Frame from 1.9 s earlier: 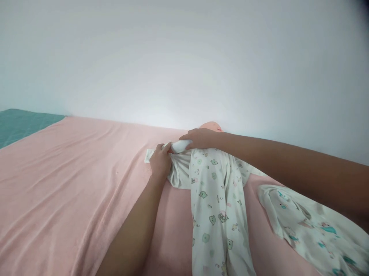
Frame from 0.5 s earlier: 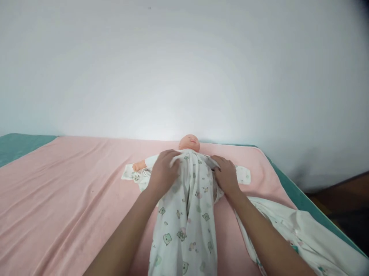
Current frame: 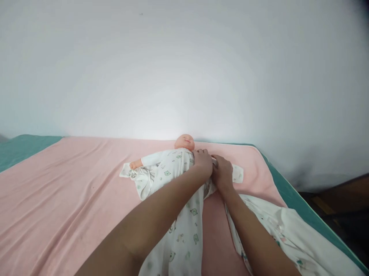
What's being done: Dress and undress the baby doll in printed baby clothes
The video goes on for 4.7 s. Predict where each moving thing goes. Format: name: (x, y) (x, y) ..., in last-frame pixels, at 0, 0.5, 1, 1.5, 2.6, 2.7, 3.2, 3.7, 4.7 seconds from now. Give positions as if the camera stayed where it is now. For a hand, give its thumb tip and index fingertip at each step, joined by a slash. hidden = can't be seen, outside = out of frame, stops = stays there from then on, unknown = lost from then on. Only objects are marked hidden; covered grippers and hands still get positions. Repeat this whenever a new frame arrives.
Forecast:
baby doll with white cloth body: (179, 163) (173, 162) (164, 158) (169, 161) (183, 158) (182, 157) (184, 164) stops
baby pants with green bear print: (183, 222) (183, 222) (183, 222) (183, 222) (176, 207) (175, 206) (174, 225) (175, 229) (174, 236)
baby shirt with green bear print: (209, 184) (208, 180) (205, 179) (143, 179) stops
left hand: (209, 163)/(208, 158) (206, 166)/(208, 162) (194, 156)/(197, 151) (197, 161)/(198, 157) (177, 150)/(178, 147) (180, 153)/(179, 149) (181, 172)/(181, 174) (171, 182)/(166, 187) (164, 188)/(163, 174)
right hand: (214, 163)/(212, 157) (220, 165)/(218, 156) (223, 165)/(222, 157) (229, 162)/(233, 156) (190, 168)/(191, 155) (185, 172)/(189, 155) (186, 178)/(184, 170) (188, 181)/(193, 186) (191, 202)/(181, 199)

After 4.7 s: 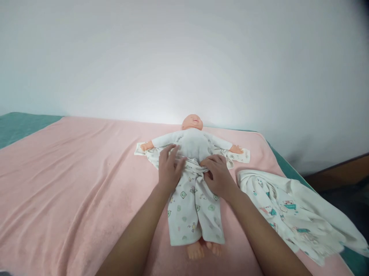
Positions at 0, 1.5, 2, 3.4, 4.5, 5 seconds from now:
baby pants with green bear print: (195, 201) (194, 201) (194, 200) (194, 194) (193, 233) (196, 194)
left hand: (186, 160)/(182, 148) (195, 168)/(195, 165) (191, 170)/(182, 171) (185, 197)/(187, 192) unknown
right hand: (210, 173)/(201, 170) (200, 167)/(204, 172) (213, 162)/(221, 173) (207, 215)/(207, 212) unknown

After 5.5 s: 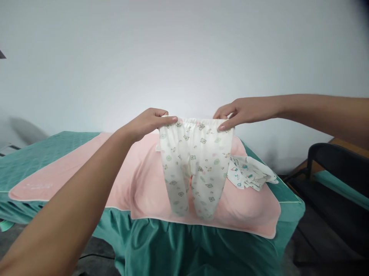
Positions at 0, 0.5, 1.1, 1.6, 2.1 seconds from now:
baby doll with white cloth body: (192, 145) (192, 145) (192, 146) (160, 140) (143, 146)
baby pants with green bear print: (195, 157) (173, 161) (177, 189) stops
left hand: (177, 120)/(161, 124) (161, 128)/(157, 125) (185, 144)/(184, 147) (150, 135)/(155, 140) (130, 145)/(131, 146)
right hand: (218, 129)/(231, 126) (163, 137)/(162, 134) (194, 131)/(202, 132) (164, 127)/(169, 128) (168, 137)/(172, 142)

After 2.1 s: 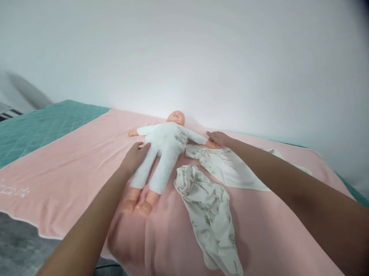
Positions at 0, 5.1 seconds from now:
left hand: (151, 144)/(151, 143) outside
right hand: (206, 132)/(209, 140) outside

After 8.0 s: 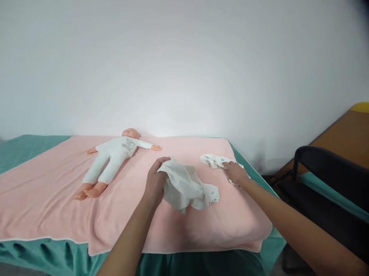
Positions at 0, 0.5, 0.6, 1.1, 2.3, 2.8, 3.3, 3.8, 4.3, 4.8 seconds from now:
baby doll with white cloth body: (117, 150) (117, 150) (117, 150) (117, 150) (117, 150) (117, 150) (117, 150) (117, 150) (119, 152) (123, 154)
baby pants with teal print: (224, 163) (246, 179) (251, 185) stops
white baby shirt with teal print: (186, 186) (180, 192) (182, 194) (175, 195) (185, 189) (183, 177) (182, 174) (181, 171) (178, 177) (178, 177)
left hand: (170, 173)/(171, 161) (172, 176)/(177, 159) (177, 176)/(185, 161) (164, 163)/(163, 160) (177, 173)/(175, 170) (174, 160)/(171, 154) (175, 158)/(171, 153) (174, 179)/(171, 171) (120, 152)/(118, 146) (103, 150)/(110, 158)
right hand: (228, 170)/(224, 165) (235, 182)/(234, 176) (220, 176)/(215, 164) (183, 162)/(190, 161) (192, 172)/(194, 166) (187, 159)/(195, 153) (184, 158)/(192, 152) (183, 180)/(186, 170) (139, 152)/(144, 146) (126, 136)/(136, 135)

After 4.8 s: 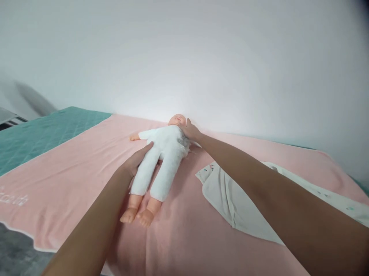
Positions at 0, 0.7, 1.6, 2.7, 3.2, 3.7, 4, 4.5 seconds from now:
baby doll with white cloth body: (168, 144) (276, 175) (262, 173) (270, 179) (261, 179) (262, 177) (258, 174) (256, 175)
white baby shirt with teal print: (245, 203) (245, 203) (233, 197) (240, 200) (238, 200) (236, 197) (243, 191) (247, 166)
left hand: (154, 141)/(160, 151) (327, 203)/(293, 181) (234, 171)/(227, 166) (228, 165)/(227, 167) (228, 164)/(224, 164) (231, 161)/(224, 161) (255, 150)/(250, 151) (301, 164)/(286, 164)
right hand: (179, 122)/(188, 121) (305, 144)/(293, 143) (229, 162)/(228, 157) (237, 166)/(239, 162) (306, 149)/(292, 147) (323, 172)/(310, 168) (321, 167)/(299, 162) (309, 168)/(291, 158)

